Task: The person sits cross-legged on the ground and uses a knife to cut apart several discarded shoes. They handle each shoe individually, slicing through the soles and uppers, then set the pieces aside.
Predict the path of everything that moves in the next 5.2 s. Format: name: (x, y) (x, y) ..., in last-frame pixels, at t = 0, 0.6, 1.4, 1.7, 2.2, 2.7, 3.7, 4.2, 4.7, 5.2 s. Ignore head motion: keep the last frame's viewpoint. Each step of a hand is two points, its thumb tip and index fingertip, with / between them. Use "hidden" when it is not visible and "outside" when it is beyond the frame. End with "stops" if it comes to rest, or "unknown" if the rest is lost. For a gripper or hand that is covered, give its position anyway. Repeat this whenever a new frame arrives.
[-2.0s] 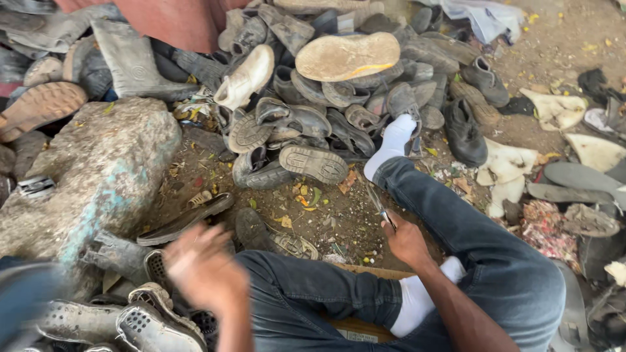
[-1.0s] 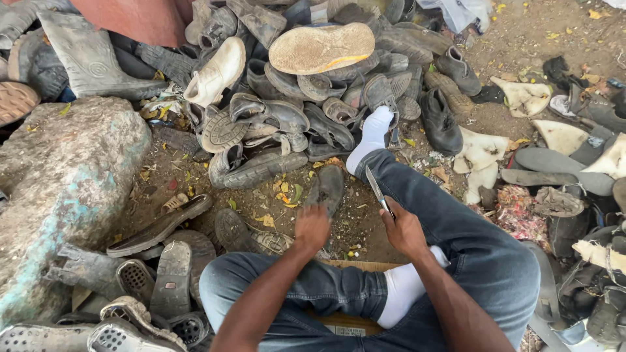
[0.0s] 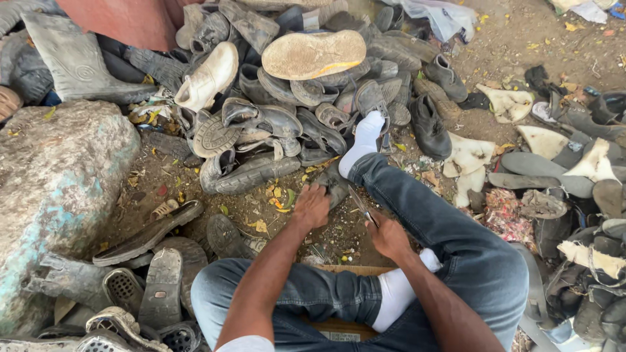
knife: (362, 206) (346, 209) (343, 214) (341, 219) (339, 225) (337, 224) (353, 244) (354, 253) (351, 238) (347, 234)
dark shoe with tan tread: (330, 188) (331, 192) (332, 189) (330, 189) (330, 190) (330, 188) (345, 201) (349, 202) stops
left hand: (324, 219)/(323, 205) (329, 216)/(327, 214) (324, 217)/(327, 213) (322, 208)/(321, 210) (327, 208)/(322, 204) (329, 208)/(325, 203) (357, 213)/(357, 209) (358, 210)/(360, 205) (360, 206)/(363, 202) (365, 212)/(370, 202)
right hand: (368, 223)/(371, 209) (358, 228)/(357, 213) (358, 234)/(352, 214) (352, 241)/(351, 221) (339, 231)/(339, 231) (344, 231)/(341, 229) (350, 251)/(351, 250) (349, 256)/(354, 250) (347, 250)/(345, 249) (342, 238)/(339, 236)

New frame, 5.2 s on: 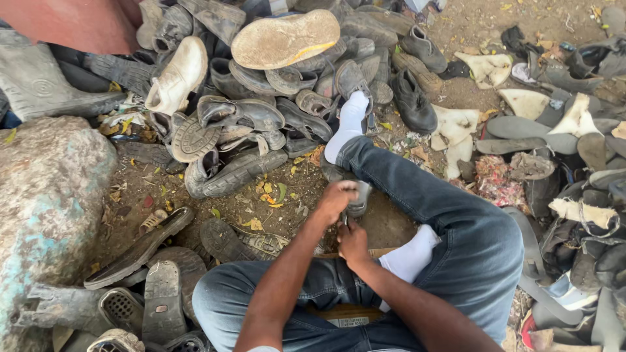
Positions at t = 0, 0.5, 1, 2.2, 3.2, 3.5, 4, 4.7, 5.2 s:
knife: (344, 219) (359, 229) (338, 191) (336, 195) (338, 221) (342, 219) (342, 202) (339, 232) (340, 236)
dark shoe with tan tread: (345, 184) (336, 198) (304, 197) (319, 191) (317, 193) (316, 184) (319, 185) (322, 192) (325, 193)
left hand: (360, 195)/(363, 185) (348, 209)/(348, 208) (333, 178)/(327, 173) (319, 168)/(316, 164) (302, 169)/(302, 168) (337, 193)/(313, 178) (330, 181)/(322, 176) (309, 171)/(306, 180) (305, 172)/(308, 176)
right hand: (340, 224)/(337, 223) (357, 234)/(353, 230) (336, 195)/(334, 191) (340, 208)/(340, 198) (342, 233)/(344, 227) (343, 228)/(342, 217) (346, 211)/(346, 204) (346, 243)/(345, 239) (344, 246)/(342, 239)

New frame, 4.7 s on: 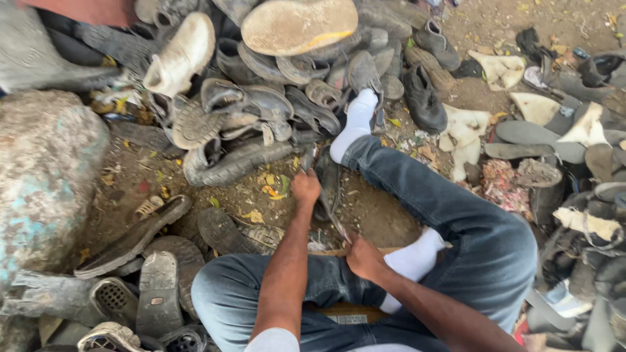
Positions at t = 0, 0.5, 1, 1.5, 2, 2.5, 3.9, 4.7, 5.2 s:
knife: (339, 228) (341, 231) (340, 227) (338, 177) (333, 183) (335, 198) (353, 206) (344, 210) (352, 185)
dark shoe with tan tread: (324, 186) (327, 187) (329, 188) (328, 190) (325, 191) (328, 192) (328, 190) (336, 184) (339, 184)
left hand: (312, 164)/(308, 172) (307, 165)/(310, 168) (302, 169)/(308, 170) (319, 167)/(315, 151) (314, 170)/(305, 170) (311, 174)/(304, 178) (338, 173)/(319, 151) (589, 210)/(601, 186) (334, 183)/(321, 196)
right hand: (346, 239)/(344, 234) (344, 242)/(342, 235) (348, 246)/(351, 232) (335, 179)/(336, 169) (336, 191)/(338, 180) (344, 209)/(341, 194) (353, 210)/(351, 197) (351, 220)/(347, 208) (362, 201)/(363, 187)

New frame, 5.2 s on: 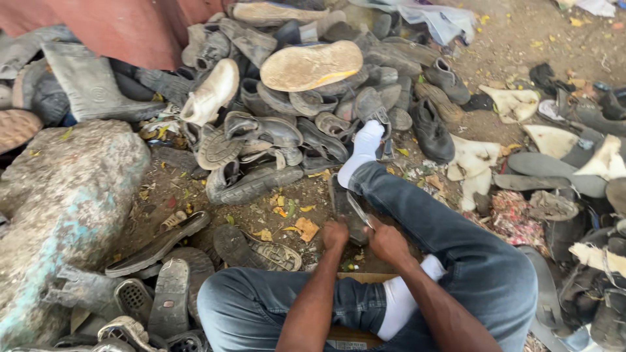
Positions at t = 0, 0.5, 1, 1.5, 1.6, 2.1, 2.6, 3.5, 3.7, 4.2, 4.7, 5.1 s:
knife: (359, 211) (361, 203) (356, 211) (354, 203) (355, 209) (351, 215) (350, 222) (349, 208) (354, 202) (349, 211) (349, 214) (350, 219)
dark shoe with tan tread: (348, 210) (79, 316) hidden hidden hidden hidden hidden hidden hidden hidden hidden hidden
dusty black strap shoe: (264, 129) (264, 129) (264, 126) (326, 216) (328, 221) (328, 221) (324, 218) (327, 214) (326, 204) (329, 202) (331, 199) (332, 199)
left hand: (343, 209)/(331, 222) (160, 300)/(131, 296) (267, 140)/(251, 127) (320, 220)/(309, 222) (324, 220)/(317, 221) (326, 221)/(324, 223) (305, 196)/(302, 201) (320, 225)/(314, 224) (325, 206)/(320, 201) (338, 214)/(332, 207) stops
right hand: (368, 227)/(370, 213) (369, 222)/(372, 208) (365, 229)/(367, 215) (355, 223)/(361, 214) (356, 226)/(362, 218) (353, 233)/(358, 223) (355, 235)/(359, 230) (353, 227)/(357, 219) (357, 221)/(361, 212) (360, 227)/(360, 216) (362, 241)/(365, 218) (358, 238)/(362, 223)

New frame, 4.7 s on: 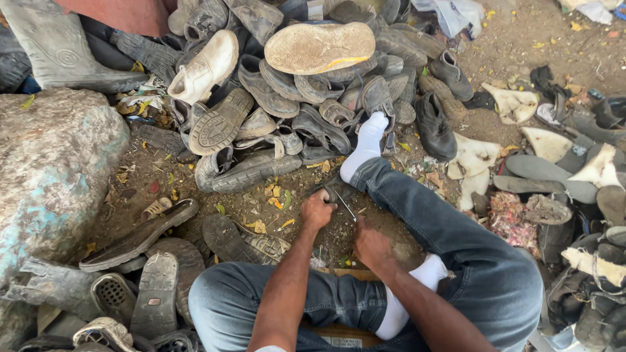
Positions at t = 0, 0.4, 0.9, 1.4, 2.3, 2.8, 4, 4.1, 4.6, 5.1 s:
knife: (346, 207) (347, 213) (342, 213) (334, 214) (337, 239) (346, 237) (355, 246) (352, 258) (357, 233) (361, 207)
dusty black strap shoe: (329, 192) (331, 191) (332, 191) (330, 193) (330, 199) (338, 204) (356, 217) (358, 212) (360, 211) (341, 219)
left hand: (338, 206)/(329, 199) (336, 204)/(329, 200) (333, 201)/(326, 198) (333, 197)/(326, 194) (333, 222)/(329, 209) (350, 213)/(343, 214) (363, 206)/(364, 206) (363, 203)/(364, 203) (363, 188)/(364, 189) (330, 206)/(329, 206)
right hand: (358, 235)/(362, 213) (355, 233)/(359, 217) (347, 222)/(344, 227) (332, 222)/(332, 227) (334, 243)/(333, 250) (344, 247)/(344, 251) (349, 256)/(348, 256) (347, 261)/(348, 260) (344, 247)/(339, 246) (360, 230)/(367, 219)

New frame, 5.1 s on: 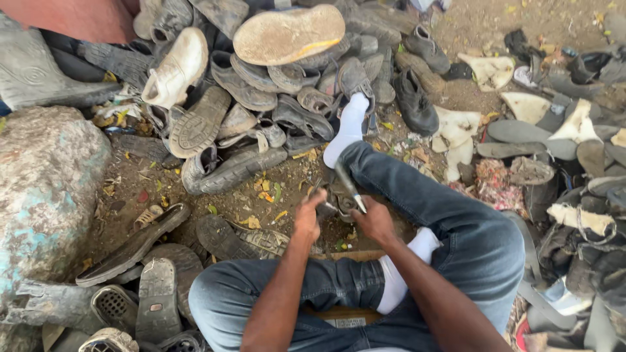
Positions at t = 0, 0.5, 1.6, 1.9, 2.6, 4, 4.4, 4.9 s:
knife: (351, 190) (326, 193) (424, 157) (385, 189) (353, 195) (335, 193) (332, 199) (339, 212)
dusty black strap shoe: (334, 203) (324, 199) (331, 192) (312, 189) (310, 188) (311, 188) (311, 187) (318, 183)
left hand: (321, 192)/(320, 192) (317, 195)/(316, 192) (350, 210)/(347, 207) (346, 179)/(340, 177) (339, 175)/(333, 175) (316, 169)/(311, 179) (303, 167)/(301, 176) (311, 192)/(309, 183)
right hand: (352, 212)/(359, 200) (339, 207)/(348, 206) (419, 185)/(427, 172) (398, 212)/(394, 204) (359, 206)/(360, 209) (339, 205)/(341, 207) (336, 207)/(343, 211) (340, 216)/(341, 217)

